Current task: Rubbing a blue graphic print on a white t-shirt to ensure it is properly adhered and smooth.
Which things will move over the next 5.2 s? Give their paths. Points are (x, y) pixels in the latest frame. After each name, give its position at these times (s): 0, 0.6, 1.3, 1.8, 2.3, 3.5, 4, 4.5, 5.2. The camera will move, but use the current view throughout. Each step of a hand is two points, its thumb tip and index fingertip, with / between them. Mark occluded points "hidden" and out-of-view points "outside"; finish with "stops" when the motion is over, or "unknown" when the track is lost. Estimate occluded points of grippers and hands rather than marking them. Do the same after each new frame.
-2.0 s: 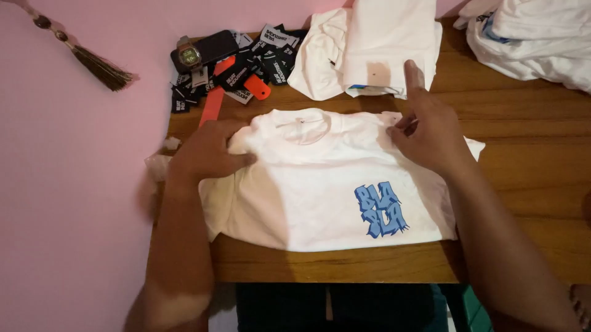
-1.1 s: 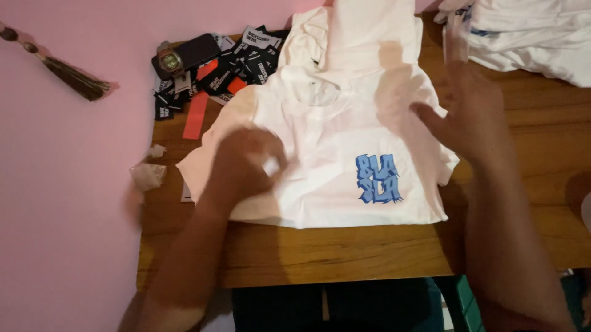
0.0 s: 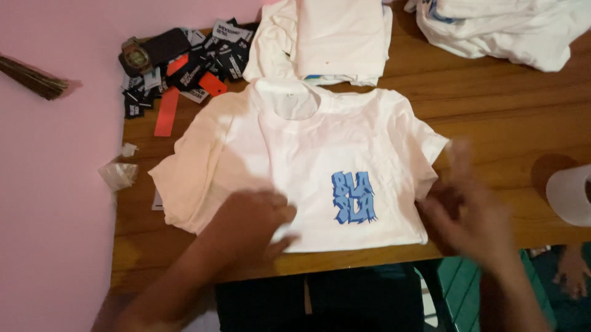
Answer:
white t-shirt with blue lettering: (301, 171) (299, 168) (286, 178) (287, 186) (288, 181) (294, 179) (293, 181) (290, 178) (293, 165)
piece of clear sticky tape: (460, 157) (448, 81) (266, 220) (362, 97) (428, 66) (429, 79) (427, 133) (292, 240) (487, 89)
left hand: (294, 236)/(280, 222) (320, 173)/(317, 161) (253, 100)/(274, 103) (320, 157)/(324, 131) (321, 142)/(320, 115) (338, 122)/(345, 98) (349, 150)/(355, 116) (226, 139)/(267, 144) (288, 78)/(294, 74)
right hand: (429, 201)/(455, 143) (405, 133)/(447, 66) (290, 269)/(266, 241) (354, 144)/(349, 114) (398, 110)/(419, 59) (401, 127)/(425, 65) (412, 191)/(417, 158) (303, 276)/(281, 243) (440, 145)/(477, 84)

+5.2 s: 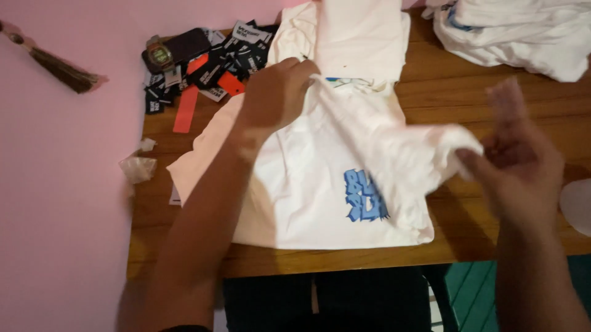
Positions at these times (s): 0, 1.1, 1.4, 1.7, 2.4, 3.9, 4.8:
piece of clear sticky tape: (507, 98) (422, 64) (435, 52) (431, 56) (446, 115) (451, 185) (369, 137)
left hand: (308, 81)/(314, 78) (309, 120)/(294, 116) (302, 107)/(282, 107) (364, 172)/(358, 140) (326, 163)/(318, 150) (275, 248)/(289, 230) (357, 204)/(351, 133)
right hand: (457, 151)/(497, 93) (396, 109)/(408, 84) (405, 93)/(417, 76) (409, 99)/(422, 72) (407, 174)/(442, 102) (438, 247)/(447, 171) (365, 224)/(356, 135)

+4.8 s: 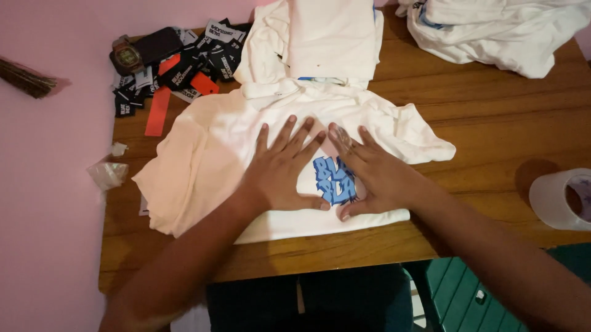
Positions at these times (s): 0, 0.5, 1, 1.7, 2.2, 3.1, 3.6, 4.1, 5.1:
piece of clear sticky tape: (341, 138) (346, 130) (352, 124) (365, 128) (369, 126) (369, 129) (361, 149) (343, 158) (336, 168)
left hand: (331, 205)/(325, 134) (336, 187)/(335, 167) (333, 198)/(330, 150) (338, 222)/(353, 181) (327, 226)/(345, 192) (333, 213)/(320, 142) (334, 213)/(322, 141) (331, 217)/(318, 141) (330, 217)/(318, 142)
right hand: (339, 225)/(328, 136) (340, 225)/(334, 124) (335, 193)/(340, 114) (359, 215)/(348, 139) (361, 215)/(350, 140) (357, 212)/(358, 119) (346, 197)/(346, 143) (342, 223)/(330, 162) (336, 220)/(321, 168)

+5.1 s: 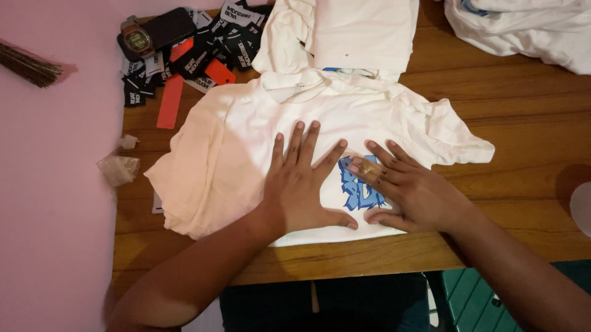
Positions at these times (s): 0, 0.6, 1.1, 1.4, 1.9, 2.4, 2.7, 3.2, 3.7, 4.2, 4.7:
piece of clear sticky tape: (365, 170) (363, 170) (365, 167) (368, 166) (369, 164) (371, 163) (373, 159) (391, 139) (401, 133) (348, 155) (343, 158)
left hand: (358, 223)/(345, 141) (357, 222)/(346, 140) (358, 223)/(344, 139) (357, 223)/(345, 139) (358, 223)/(345, 139) (358, 223)/(345, 139) (358, 223)/(346, 139) (358, 225)/(345, 139) (354, 208)/(338, 136) (353, 217)/(325, 127) (355, 215)/(323, 126)
right hand: (363, 225)/(349, 170) (362, 226)/(350, 173) (382, 223)/(354, 169) (390, 213)/(354, 166) (400, 200)/(356, 162) (408, 189)/(359, 163) (418, 183)/(361, 156) (464, 132)/(381, 125) (471, 124)/(399, 122) (348, 207)/(335, 151) (348, 204)/(331, 156)

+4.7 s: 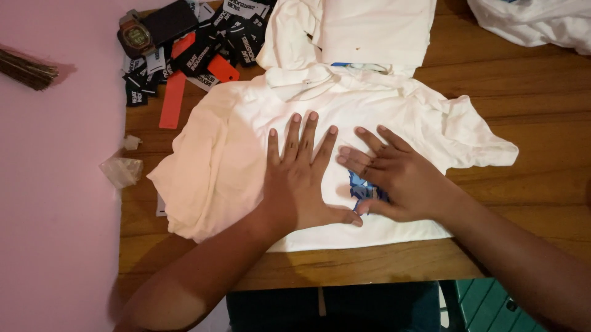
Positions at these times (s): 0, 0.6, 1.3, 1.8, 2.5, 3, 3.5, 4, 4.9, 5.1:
piece of clear sticky tape: (354, 161) (362, 150) (384, 129) (374, 156) (383, 138) (388, 149) (382, 156) (393, 147) (396, 154) (401, 150)
left hand: (365, 221)/(332, 126) (363, 223)/(334, 126) (362, 224)/(336, 126) (367, 192)/(354, 127) (367, 193)/(354, 127) (366, 192)/(355, 128) (368, 193)/(355, 129) (372, 204)/(360, 133) (377, 225)/(364, 154) (378, 226)/(364, 155)
right hand: (358, 211)/(340, 159) (398, 149)/(345, 151) (430, 117)/(377, 136) (379, 198)/(360, 154) (403, 140)/(370, 131) (392, 188)/(376, 144) (381, 203)/(369, 154) (418, 167)/(381, 148) (403, 189)/(382, 151) (429, 161)/(389, 149)

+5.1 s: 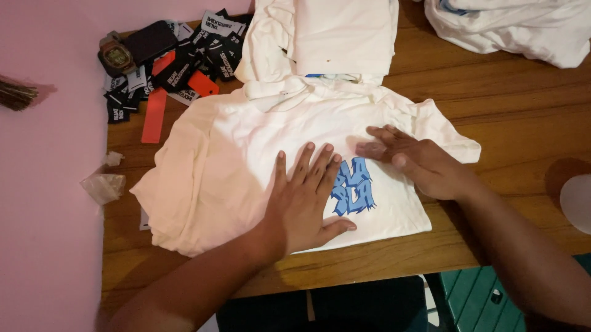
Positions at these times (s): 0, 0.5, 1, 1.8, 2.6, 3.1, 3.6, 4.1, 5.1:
piece of clear sticky tape: (370, 150) (386, 136) (372, 167) (386, 153) (379, 172) (384, 161) (358, 192) (360, 180) (352, 178)
left hand: (356, 225)/(338, 157) (355, 224)/(337, 157) (355, 223)/(338, 157) (356, 226)/(338, 157) (356, 228)/(344, 158) (355, 228)/(343, 159) (355, 228)/(334, 151) (356, 232)/(334, 152) (351, 223)/(324, 143)
right hand: (395, 159)/(361, 151) (424, 154)/(378, 139) (377, 207)/(357, 170) (424, 170)/(376, 154) (411, 183)/(367, 178) (437, 159)/(372, 166) (370, 235)/(346, 195) (402, 186)/(348, 186) (381, 186)/(341, 185)

